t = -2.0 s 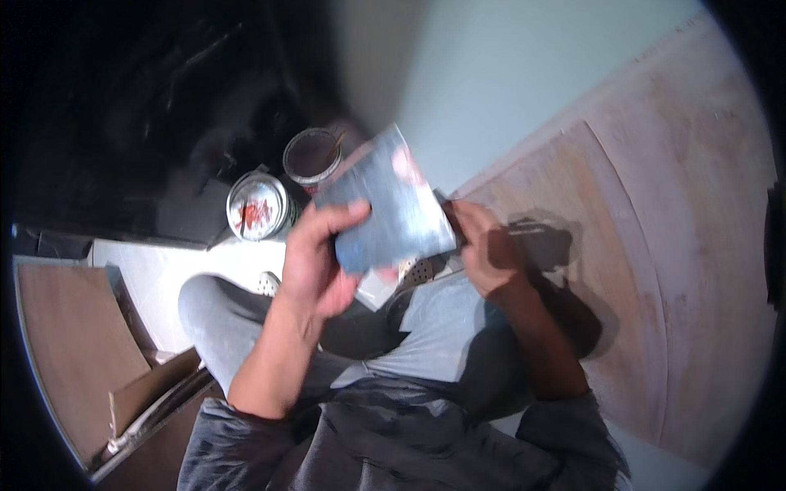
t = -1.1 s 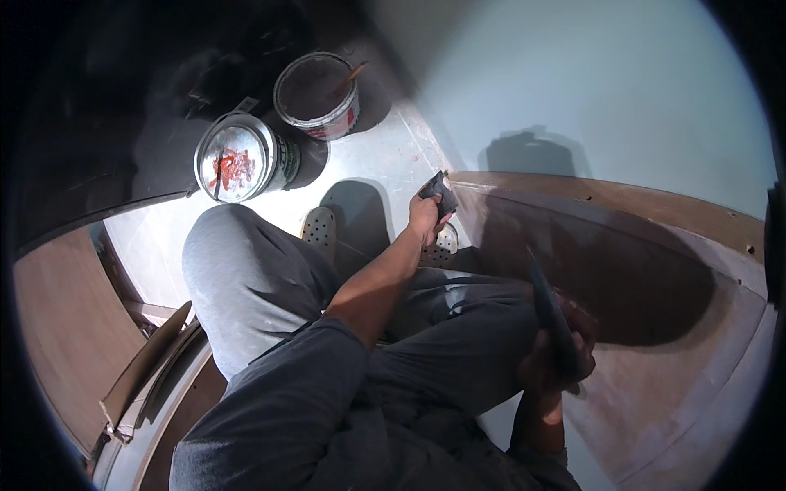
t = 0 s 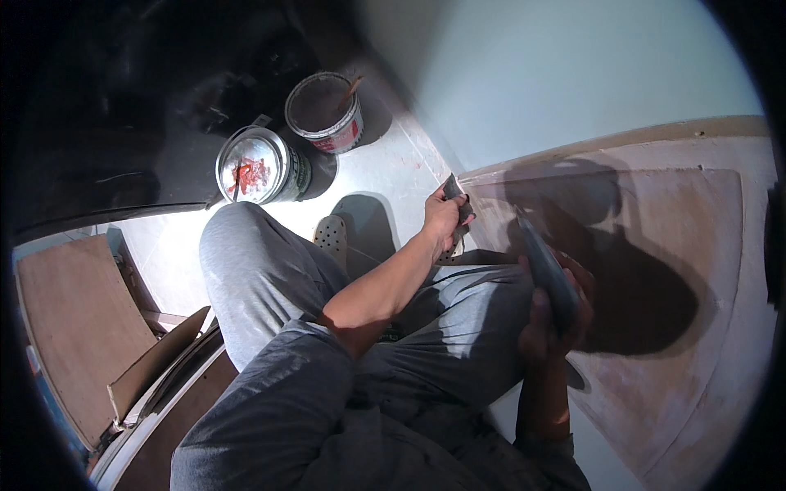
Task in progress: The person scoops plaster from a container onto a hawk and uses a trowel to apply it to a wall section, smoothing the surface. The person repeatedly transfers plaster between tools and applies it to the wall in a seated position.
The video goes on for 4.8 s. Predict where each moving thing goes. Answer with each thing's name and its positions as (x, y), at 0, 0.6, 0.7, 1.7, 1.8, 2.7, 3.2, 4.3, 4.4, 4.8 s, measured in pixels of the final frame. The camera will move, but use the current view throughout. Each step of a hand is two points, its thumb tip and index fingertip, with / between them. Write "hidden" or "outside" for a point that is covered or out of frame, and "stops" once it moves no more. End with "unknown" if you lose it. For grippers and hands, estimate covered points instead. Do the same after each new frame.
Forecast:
shiny metal putty scraper plate: (457, 196) (478, 202) (475, 204) (454, 196) (459, 195) (361, 194) (125, 236) (191, 168) (201, 180) (217, 208)
dull metal putty scraper plate: (548, 273) (550, 269) (552, 271) (554, 271) (556, 275) (588, 265) (460, 243) (508, 214) (470, 251) (269, 218)
left hand: (465, 197)/(464, 191) (491, 220)/(472, 183) (489, 226)/(472, 187) (465, 202)/(466, 188) (470, 203)/(462, 181) (373, 195)/(364, 168) (80, 257)/(93, 218) (149, 160)/(190, 143) (163, 161)/(207, 150) (175, 187)/(218, 144)
right hand: (538, 286)/(560, 270) (542, 286)/(561, 265) (544, 284)/(564, 264) (553, 293)/(566, 263) (554, 294)/(565, 262) (575, 288)/(598, 257) (472, 246)/(471, 234) (518, 248)/(506, 230) (490, 278)/(486, 256) (282, 238)/(247, 192)

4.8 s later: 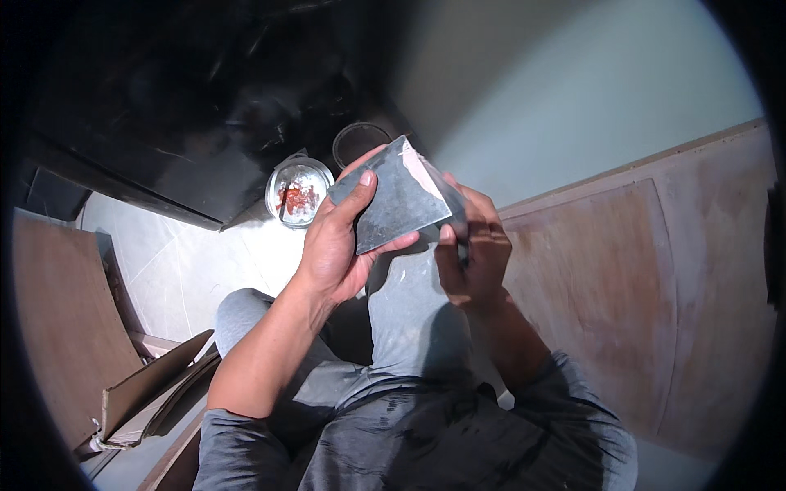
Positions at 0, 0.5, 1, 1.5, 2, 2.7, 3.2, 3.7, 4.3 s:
shiny metal putty scraper plate: (391, 196) (351, 163) (354, 161) (350, 167) (358, 168) (356, 169) (345, 164) (356, 190) (384, 214)
dull metal putty scraper plate: (450, 206) (527, 176) (469, 218) (490, 187) (483, 219) (469, 237) (410, 230) (440, 153) (441, 255)
left hand: (369, 168)/(388, 153) (313, 143)/(341, 121) (315, 135)/(342, 117) (312, 146)/(338, 129) (315, 145)/(344, 126) (319, 144)/(344, 137) (316, 147)/(329, 135) (325, 169)/(344, 170) (360, 179)/(390, 185)
right hand: (447, 222)/(443, 187) (540, 168)/(532, 168) (484, 214)/(488, 216) (501, 179)/(497, 182) (498, 218)/(498, 221) (439, 241)/(440, 239) (416, 233)/(414, 231) (467, 146)/(448, 128) (431, 225)/(391, 186)

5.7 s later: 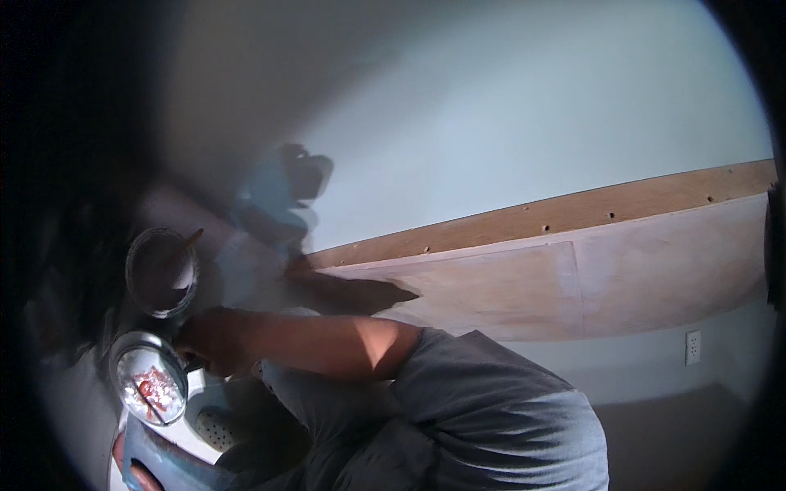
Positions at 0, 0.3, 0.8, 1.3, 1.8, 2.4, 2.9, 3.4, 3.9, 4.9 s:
shiny metal putty scraper plate: (166, 459) (126, 425) outside (576, 421) (590, 349) (581, 347) (568, 377) (557, 369) (551, 368) (545, 390)
dull metal putty scraper plate: (187, 357) (178, 294) (325, 393) (595, 403) (640, 333) (683, 313) (659, 338) (721, 229) (710, 214) (710, 228)
left hand: (128, 463)/(120, 443) (96, 455)/(87, 404) outside/(217, 477) (594, 444)/(583, 385) (613, 380)/(584, 279) (601, 369)/(570, 279) (588, 394)/(565, 321) (576, 377)/(553, 321) (578, 382)/(549, 312) (558, 398)/(561, 336)
right hand: (210, 367)/(194, 359) (184, 301)/(176, 262) (353, 393)/(312, 322) (575, 397)/(606, 418) (620, 340)/(659, 346) (666, 346)/(664, 343) (642, 378)/(626, 370) (747, 228)/(733, 215) (740, 221)/(724, 207) (735, 239)/(718, 230)

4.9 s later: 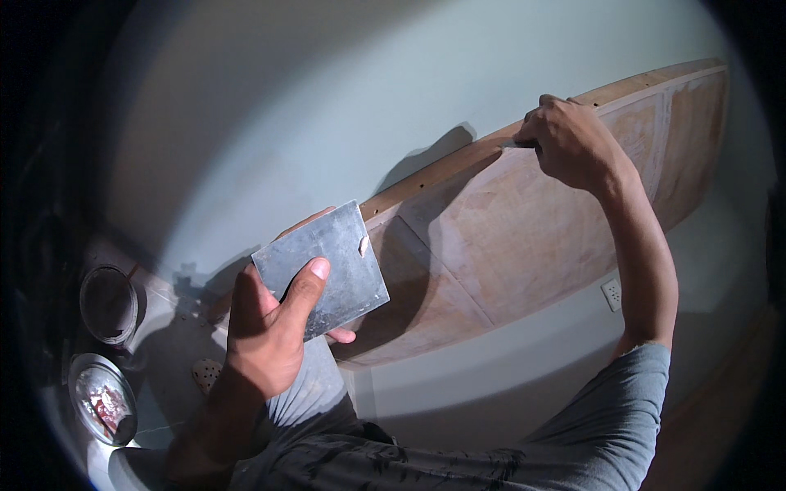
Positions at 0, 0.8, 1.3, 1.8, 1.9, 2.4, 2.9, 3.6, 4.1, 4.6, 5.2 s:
shiny metal putty scraper plate: (324, 270) (325, 267) (349, 274) (337, 274) (322, 281) (312, 274) (321, 275) (322, 281) stops
dull metal putty scraper plate: (519, 142) (482, 147) (461, 288) (449, 229) (456, 230) (536, 160) (538, 107) (543, 120) (553, 94) (541, 118) (550, 100)
left hand: (320, 258)/(329, 229) (330, 253)/(310, 228) (312, 265)/(339, 247) (329, 262)/(336, 220) (324, 267)/(329, 231) (304, 257)/(317, 228) (314, 262)/(328, 234) (321, 267)/(334, 237) (317, 271)/(331, 241) (326, 272)/(337, 242) (319, 271)/(331, 239)
right hand: (552, 135)/(533, 140) (510, 137)/(500, 142) (437, 309)/(497, 298) (465, 251)/(444, 225) (465, 252)/(430, 245) (565, 168)/(529, 168) (559, 94)/(554, 103) (574, 118)/(549, 121) (581, 99)/(553, 101) (574, 113)/(552, 117) (576, 103)/(556, 104)

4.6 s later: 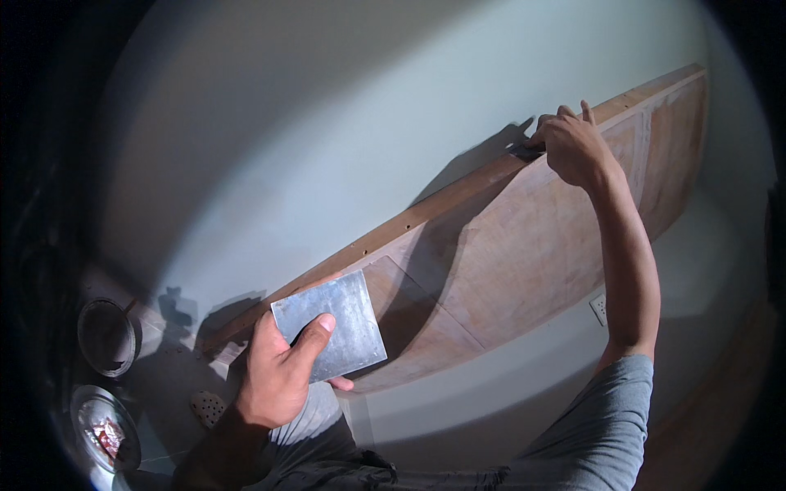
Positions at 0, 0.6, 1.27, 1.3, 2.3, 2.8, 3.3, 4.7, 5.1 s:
shiny metal putty scraper plate: (330, 325) (327, 325) (338, 329) (338, 330) (334, 322) (349, 350) (327, 336) (359, 360) (357, 359)
dull metal putty scraper plate: (528, 149) (537, 131) (506, 147) (502, 148) (402, 309) (444, 289) (484, 276) (602, 161) (586, 152)
left hand: (333, 315)/(339, 284) (326, 314)/(334, 281) (339, 319)/(349, 283) (340, 320)/(349, 284) (307, 315)/(331, 293) (353, 344)/(355, 300) (335, 335)/(324, 290) (364, 358)/(364, 311) (361, 360)/(363, 314)
right hand: (560, 142)/(538, 147) (562, 133)/(543, 134) (528, 154)/(530, 157) (526, 156)/(528, 159) (387, 321)/(398, 298) (463, 314)/(421, 310) (524, 293)/(485, 293) (622, 173)/(599, 158) (611, 151)/(590, 148)

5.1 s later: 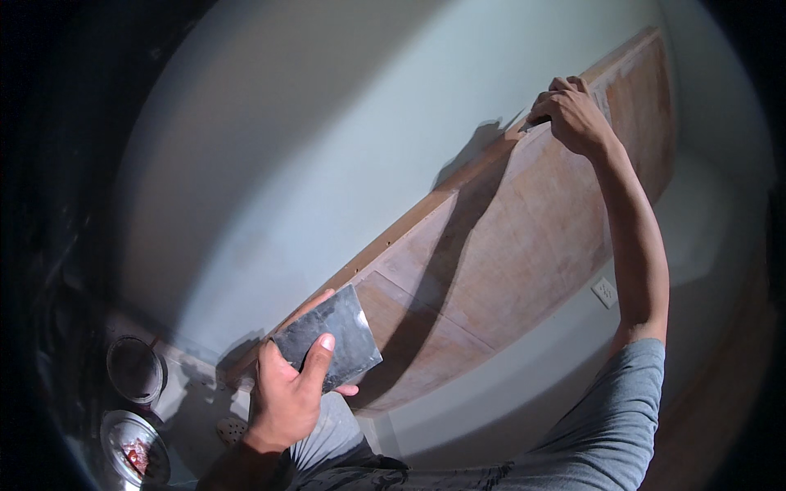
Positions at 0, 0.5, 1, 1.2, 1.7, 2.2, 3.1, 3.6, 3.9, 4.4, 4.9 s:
shiny metal putty scraper plate: (329, 339) (337, 342) (333, 343) (332, 341) (333, 340) (332, 335) (356, 348) (327, 386) (319, 367) (360, 330) (389, 327)
dull metal putty scraper plate: (534, 120) (527, 133) (537, 106) (531, 108) (562, 96) (581, 84) (369, 307) (346, 305) (356, 299) (397, 299) (418, 304)
left hand: (330, 338)/(332, 302) (340, 343)/(342, 304) (336, 342)/(340, 302) (335, 339)/(338, 300) (335, 339)/(337, 301) (337, 336)/(334, 306) (351, 359)/(328, 338) (332, 395)/(296, 368) (317, 378)/(298, 353) (360, 336)/(340, 312) (398, 326)/(368, 300)
right hand: (558, 112)/(538, 115) (542, 129)/(545, 132) (560, 105)/(539, 111) (556, 105)/(532, 114) (577, 95)/(560, 104) (604, 89)/(586, 89) (383, 305)/(364, 275) (361, 308)/(344, 279) (366, 307)/(358, 275) (403, 305)/(410, 272) (415, 311)/(419, 277)

